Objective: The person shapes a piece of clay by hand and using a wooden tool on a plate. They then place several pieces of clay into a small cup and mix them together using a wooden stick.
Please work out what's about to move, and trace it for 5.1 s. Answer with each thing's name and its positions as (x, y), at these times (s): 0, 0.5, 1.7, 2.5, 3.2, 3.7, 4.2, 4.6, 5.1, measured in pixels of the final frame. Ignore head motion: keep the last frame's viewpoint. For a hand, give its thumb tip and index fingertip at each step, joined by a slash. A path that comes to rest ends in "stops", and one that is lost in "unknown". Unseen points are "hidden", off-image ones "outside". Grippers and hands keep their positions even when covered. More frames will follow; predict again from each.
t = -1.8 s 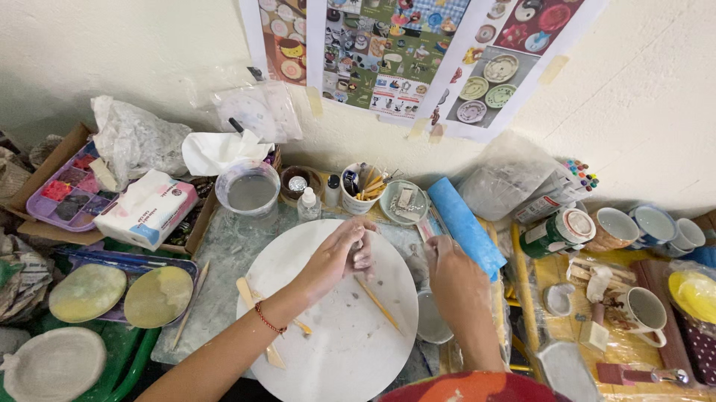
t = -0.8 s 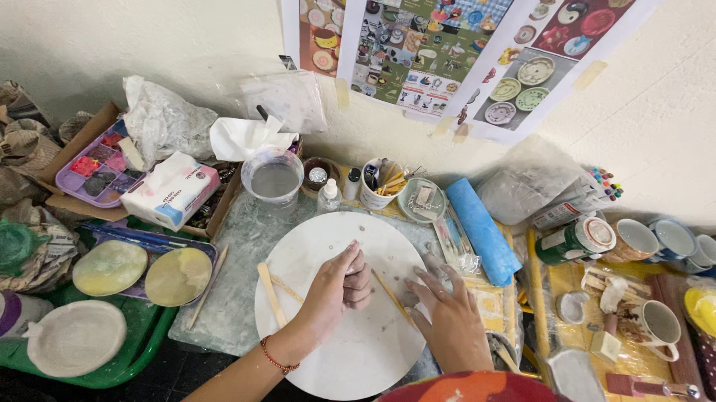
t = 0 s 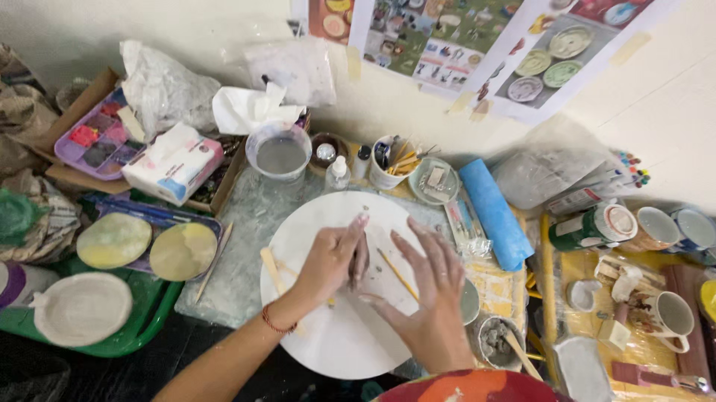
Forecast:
rounded grey clay lump: hidden hidden hidden (371, 244) (395, 239) (406, 205) (432, 184) (433, 153) (497, 113)
left hand: (359, 222)/(356, 272) (319, 216)/(306, 258) (297, 218)/(301, 254) (387, 238)/(393, 221) (408, 244)/(424, 219) (418, 214)/(433, 184) (444, 200)/(455, 167) (451, 166)/(457, 116) (485, 121)/(490, 38)
right hand: (370, 297)/(401, 240) (390, 287)/(394, 271) (372, 211)/(376, 209) (389, 273)/(393, 261) (418, 239)/(423, 214) (457, 230)/(489, 194) (486, 224)/(491, 203) (453, 139)/(453, 105) (486, 124)/(502, 88)

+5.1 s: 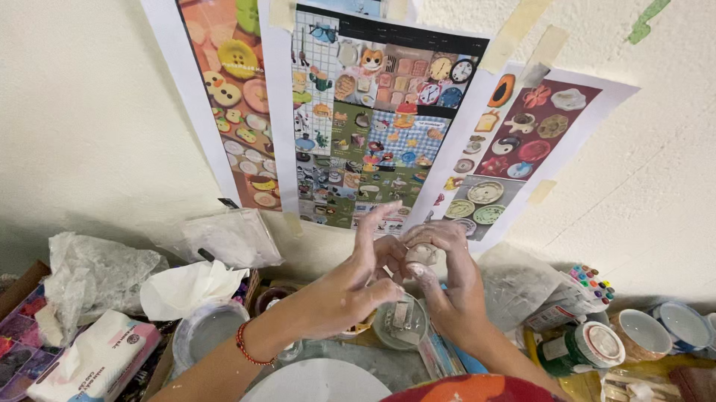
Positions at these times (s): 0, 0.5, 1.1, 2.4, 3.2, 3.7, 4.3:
rounded grey clay lump: (423, 257) (421, 256) (394, 289) hidden (372, 310) (417, 336) (321, 336)
left hand: (403, 285)/(399, 203) (402, 254)/(400, 264) (389, 279)/(394, 272) (379, 295)/(374, 294) (341, 280)/(363, 297) (326, 269)/(376, 296) (292, 275)/(339, 266)
right hand: (416, 265)/(421, 237) (421, 265)/(420, 251) (401, 271)/(397, 264) (383, 285)/(383, 286) (361, 323)/(375, 279) (390, 322)/(402, 315) (313, 359)/(307, 283)

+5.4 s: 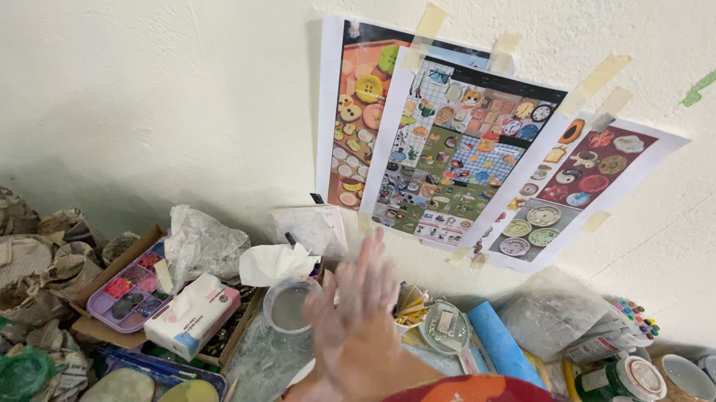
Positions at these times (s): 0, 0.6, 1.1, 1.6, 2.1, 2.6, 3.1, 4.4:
rounded grey clay lump: hidden (351, 378) (359, 391) outside (372, 397) outside outside hidden
rough grey clay chunk: hidden hidden hidden hidden hidden (458, 394) (472, 363) (477, 390)
left hand: (323, 272)/(367, 239) (277, 319)/(335, 252) (321, 362)/(351, 276) (386, 352)/(352, 274) (358, 360)/(384, 349) (326, 365)/(322, 398) (348, 385)/outside (467, 377)/(482, 363)
right hand: (330, 274)/(364, 238) (301, 363)/(315, 262) (294, 369)/(313, 278) outside/(334, 311) (407, 350)/(400, 305) (465, 401)/(471, 384) (476, 368)/(487, 356) (540, 371)/outside

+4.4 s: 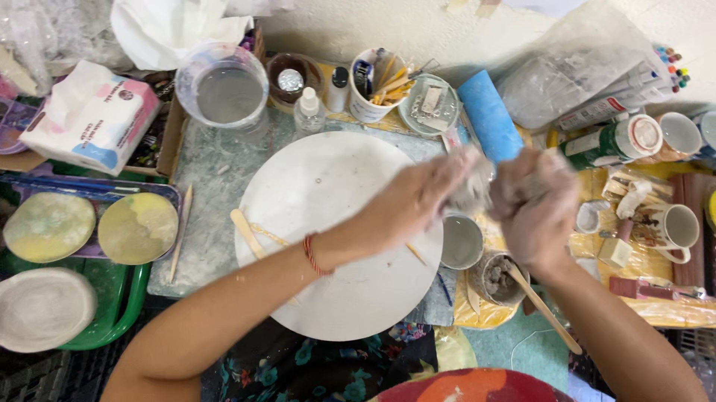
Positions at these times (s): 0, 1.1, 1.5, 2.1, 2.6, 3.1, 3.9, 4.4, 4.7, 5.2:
rounded grey clay lump: hidden (373, 234) hidden hidden hidden (289, 218) (237, 256) (205, 279) (209, 274) hidden
small grey clay piece: (537, 184) hidden hidden (417, 211) (406, 207) (394, 236) (314, 248) (266, 274) (271, 231) (253, 199)
rough grey clay chunk: (472, 188) (473, 196) (438, 178) hidden hidden (450, 196) stops
flat wooden modelling knife: (251, 238) (251, 238) (251, 238) (251, 238) (251, 238) (251, 238) (251, 238) (210, 269) (217, 266) (186, 236)
thin yellow sculpting tool: (274, 237) (274, 237) (274, 237) (274, 237) (274, 237) (274, 237) (274, 237) (202, 263) (216, 265) (196, 226)
left hand: (463, 174)/(481, 154) (385, 244)/(376, 226) (365, 232)/(366, 223) (309, 189)/(310, 166) (304, 180)/(298, 173) (294, 191)/(314, 196) (206, 234)/(209, 265) (243, 260)/(224, 270) (245, 260)/(227, 264) (215, 235)/(197, 237)
right hand: (560, 158)/(527, 201) (466, 192)/(476, 182) (439, 171)/(449, 154) (399, 206)/(402, 199) (393, 204)/(402, 198) (368, 229)/(367, 213) (291, 258)/(304, 244) (249, 280)/(255, 264) (259, 239)/(255, 221) (240, 208)/(246, 197)

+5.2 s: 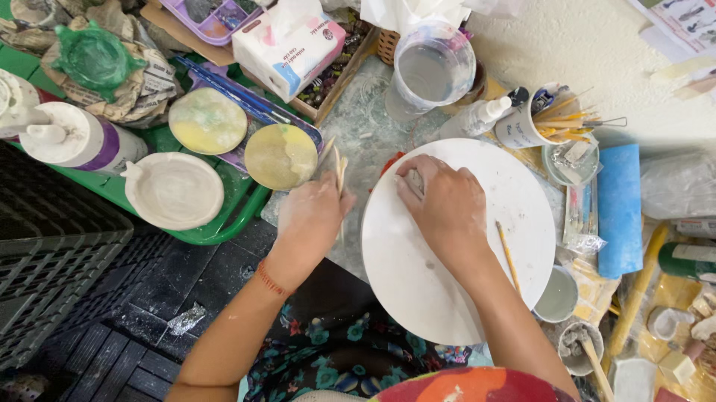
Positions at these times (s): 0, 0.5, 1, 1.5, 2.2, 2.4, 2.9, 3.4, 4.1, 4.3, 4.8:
small grey clay piece: (414, 182) (492, 257) (543, 303) (516, 290) (541, 305) (599, 382) hidden hidden hidden hidden hidden
flat wooden modelling knife: (338, 184) (348, 175) (358, 166) stops
long wooden mixing stick: (596, 366) (596, 366) (596, 366) (596, 366) (596, 366) (596, 366) (596, 366) (596, 366) (596, 366) outside outside
left hand: (350, 194)/(332, 187) (353, 140)/(354, 112) (470, 248)/(465, 238) (449, 238)/(453, 230) (465, 266)/(493, 247) (486, 287)/(509, 264) outside/(609, 370) (570, 401)/(599, 376) (548, 396)/(539, 390) (550, 392)/(541, 378) (556, 383)/(555, 349)
right hand: (400, 185)/(407, 177) (461, 247)/(471, 237) (514, 286)/(520, 280) (494, 275)/(497, 266) (514, 285)/(522, 273) (565, 342)/(589, 341) outside/(624, 399) outside/(643, 394) outside outside outside

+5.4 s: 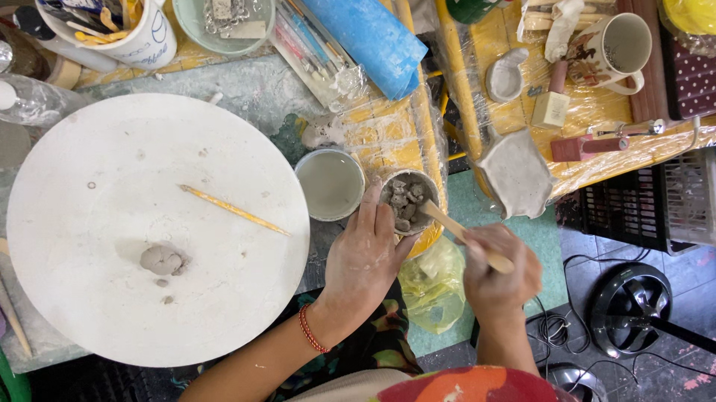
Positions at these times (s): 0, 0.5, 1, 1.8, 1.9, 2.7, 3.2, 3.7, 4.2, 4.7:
long wooden mixing stick: (465, 237) (449, 222) (454, 217) (434, 217) (441, 207) (502, 231) (470, 205) (440, 213) (453, 205) (449, 203)
right hand: (464, 235)/(476, 233) (458, 221)/(458, 226) (447, 208)/(449, 209) (450, 222)/(444, 213) (467, 218)/(459, 210) (517, 221)/(494, 217) (521, 206)/(497, 202) (570, 231)/(508, 242) (574, 197)/(529, 233) (543, 180)/(501, 200)

